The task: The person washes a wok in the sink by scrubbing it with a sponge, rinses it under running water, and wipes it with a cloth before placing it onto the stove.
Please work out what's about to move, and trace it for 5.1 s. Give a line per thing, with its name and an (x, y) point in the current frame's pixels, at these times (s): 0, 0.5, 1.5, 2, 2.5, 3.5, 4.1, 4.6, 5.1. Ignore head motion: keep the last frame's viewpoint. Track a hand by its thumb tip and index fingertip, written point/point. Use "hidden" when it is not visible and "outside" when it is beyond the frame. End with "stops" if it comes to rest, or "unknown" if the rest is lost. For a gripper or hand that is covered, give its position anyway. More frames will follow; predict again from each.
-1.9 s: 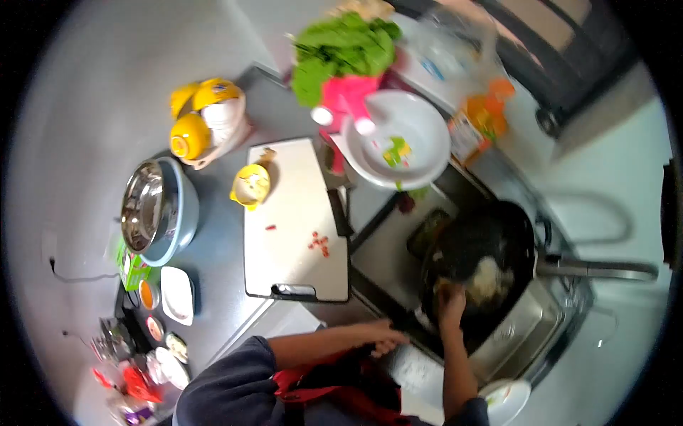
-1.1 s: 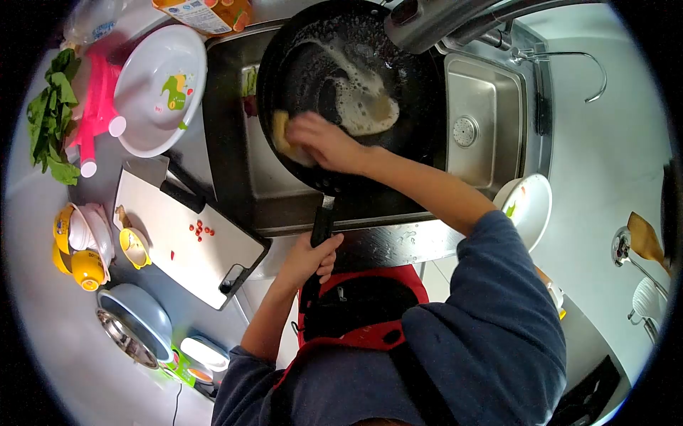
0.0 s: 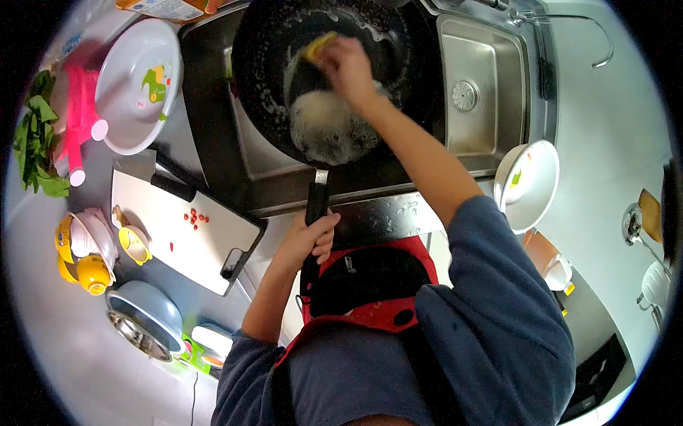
black wok with long handle: (329, 75) (330, 72) (327, 70) (326, 72) (326, 72) (327, 73) (322, 79) (301, 86) (310, 86)
yellow sponge: (317, 47) (331, 65) (282, 105) (278, 118) (331, 74) (308, 108) (380, 84) (332, 100) (323, 112)
left hand: (339, 216)/(331, 222) (334, 215)/(326, 219) (330, 214)/(321, 222) (328, 211)/(321, 219) (334, 214)/(324, 222) (324, 214)/(315, 222) (331, 244)/(319, 248) (340, 227)/(331, 234) (351, 222)/(342, 229)
right hand: (324, 66)/(321, 59) (343, 80)/(338, 73) (301, 110)/(293, 110) (298, 122)/(287, 118) (333, 84)/(341, 65) (313, 96)/(303, 99) (393, 79)/(379, 67) (337, 99)/(334, 85) (334, 117)/(326, 104)

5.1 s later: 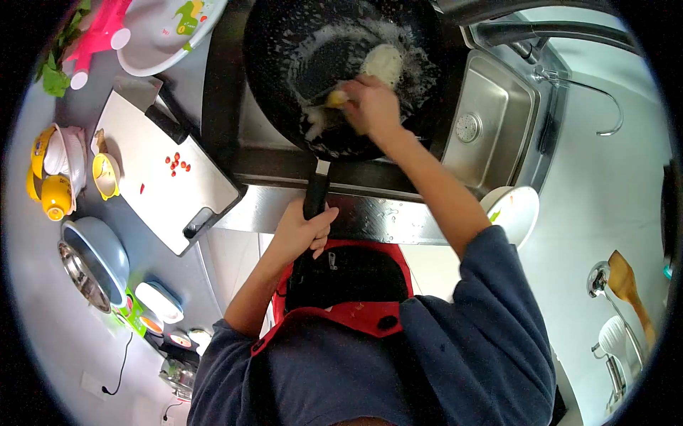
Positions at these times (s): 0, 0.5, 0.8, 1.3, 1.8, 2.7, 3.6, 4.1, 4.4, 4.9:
yellow sponge: (338, 99) (309, 100) (331, 88) (390, 67) (332, 113) (354, 120) (372, 104) (369, 105) (390, 32) (379, 63)
left hand: (337, 209)/(326, 214) (343, 214)/(331, 218) (335, 209)/(323, 214) (329, 208)/(319, 211) (338, 211)/(328, 214) (333, 209)/(323, 211) (325, 201)/(310, 218) (331, 206)/(312, 221) (333, 207)/(315, 223) (331, 199)/(318, 217)
right hand: (347, 107)/(344, 92) (326, 93)/(319, 79) (339, 90)/(331, 71) (403, 74)/(395, 63) (345, 112)/(342, 106) (370, 114)/(355, 112) (386, 111)/(379, 103) (389, 100)/(388, 92) (397, 28)/(399, 20) (394, 71)/(378, 58)

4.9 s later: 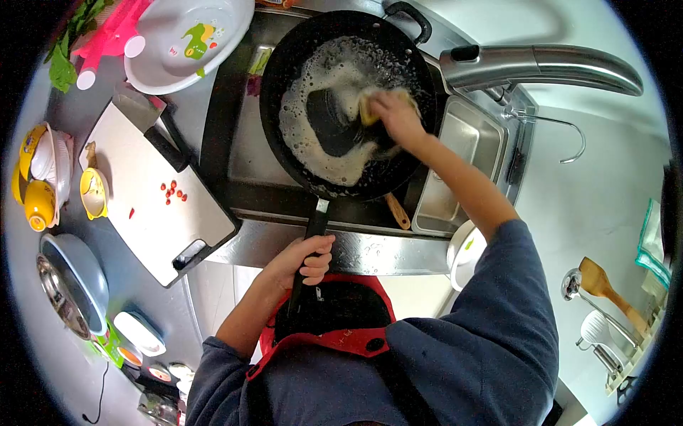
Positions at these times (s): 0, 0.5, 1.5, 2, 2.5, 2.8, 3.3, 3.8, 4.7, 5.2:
black wok with long handle: (349, 105) (347, 104) (342, 106) (343, 108) (345, 107) (346, 104) (342, 103) (331, 105) (321, 101) (324, 101)
yellow sponge: (368, 109) (366, 109) (370, 88) (340, 119) (320, 130) (337, 51) (318, 182) (353, 59) (346, 61) (280, 120)
right hand: (381, 116)/(368, 104) (378, 111)/(372, 104) (384, 90)/(370, 80) (352, 121)/(344, 112) (341, 131)/(330, 124) (352, 57)/(345, 47) (321, 175)/(309, 176) (369, 56)/(352, 48) (359, 72)/(359, 59) (297, 129)/(298, 111)

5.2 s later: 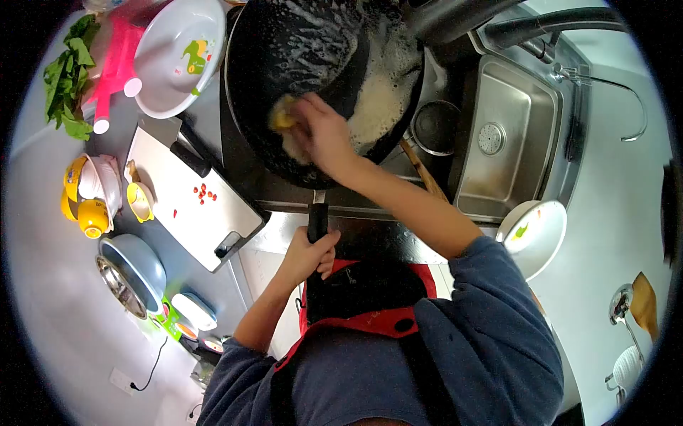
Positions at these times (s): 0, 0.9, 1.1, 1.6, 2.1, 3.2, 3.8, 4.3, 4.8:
black wok with long handle: (323, 87) (334, 85) (335, 78) (337, 78) (356, 87) stops
yellow sponge: (283, 115) (361, 122) (297, 111) (281, 100) (312, 72) (369, 46) (348, 44) (349, 57) (347, 114)
left hand: (340, 232)/(329, 246) (338, 230)/(327, 239) (333, 226)/(323, 236) (335, 230)/(331, 232) (350, 236)/(339, 239) (352, 234)/(334, 242) (355, 232)/(339, 240) (349, 230)/(336, 237) (351, 227)/(340, 231)
right hand: (304, 120)/(299, 102) (375, 120)/(360, 120) (322, 103)/(307, 104) (303, 97)/(291, 97) (333, 74)/(321, 71) (385, 52)/(375, 43) (363, 51)/(357, 48) (365, 62)/(358, 54) (370, 112)/(354, 110)

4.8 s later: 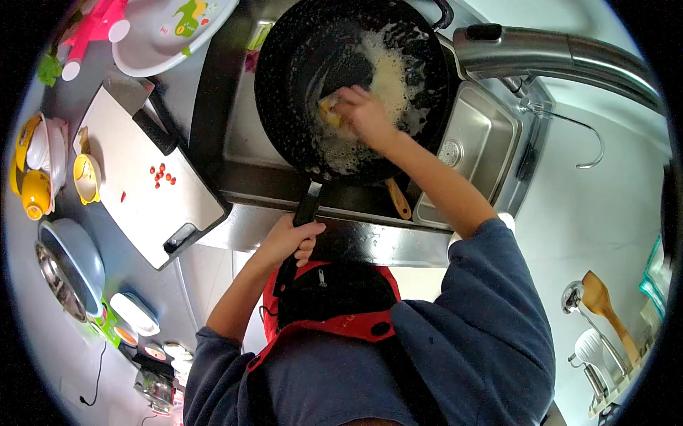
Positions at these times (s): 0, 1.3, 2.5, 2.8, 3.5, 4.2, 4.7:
black wok with long handle: (352, 88) (351, 86) (349, 87) (348, 87) (352, 86) (365, 74) (324, 67)
yellow sponge: (331, 111) (288, 103) (366, 108) (366, 108) (366, 108) (395, 69) (420, 96)
left hand: (324, 225)/(312, 229) (314, 215)/(301, 223) (310, 214)/(299, 222) (310, 213)/(300, 220) (311, 221)/(301, 226) (315, 220)/(303, 229) (285, 263)/(272, 273)
right hand: (351, 113)/(336, 109) (304, 111)/(298, 104) (300, 133)/(298, 122) (300, 123)/(299, 112) (314, 130)/(312, 116) (389, 89)/(386, 76) (525, 91)/(526, 87)

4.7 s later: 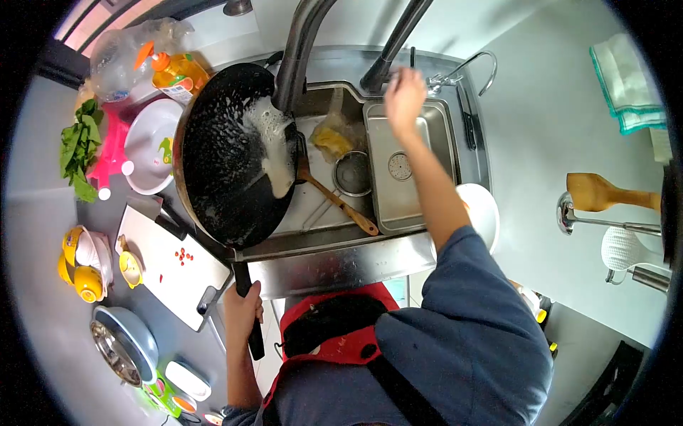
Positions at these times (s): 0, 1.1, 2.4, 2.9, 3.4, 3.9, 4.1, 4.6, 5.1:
black wok with long handle: (237, 155) (267, 198) (252, 180) (249, 201) (273, 221) (297, 193) (312, 184) (325, 159) (288, 185)
left hand: (259, 283)/(254, 292) (269, 308)/(259, 319) (240, 302)/(248, 302) (125, 250)/(151, 246) (127, 191)/(126, 234) (178, 265)/(170, 284) (207, 255)/(190, 262) (206, 230)/(188, 235) (172, 245)/(162, 259)
right hand: (392, 77)/(394, 73) (268, 123)/(268, 129) (322, 71)/(322, 78) (310, 146)/(306, 139) (315, 180)/(314, 181) (384, 90)/(385, 87) (419, 72)/(419, 65) (459, 99)/(462, 91) (388, 97)/(388, 100)

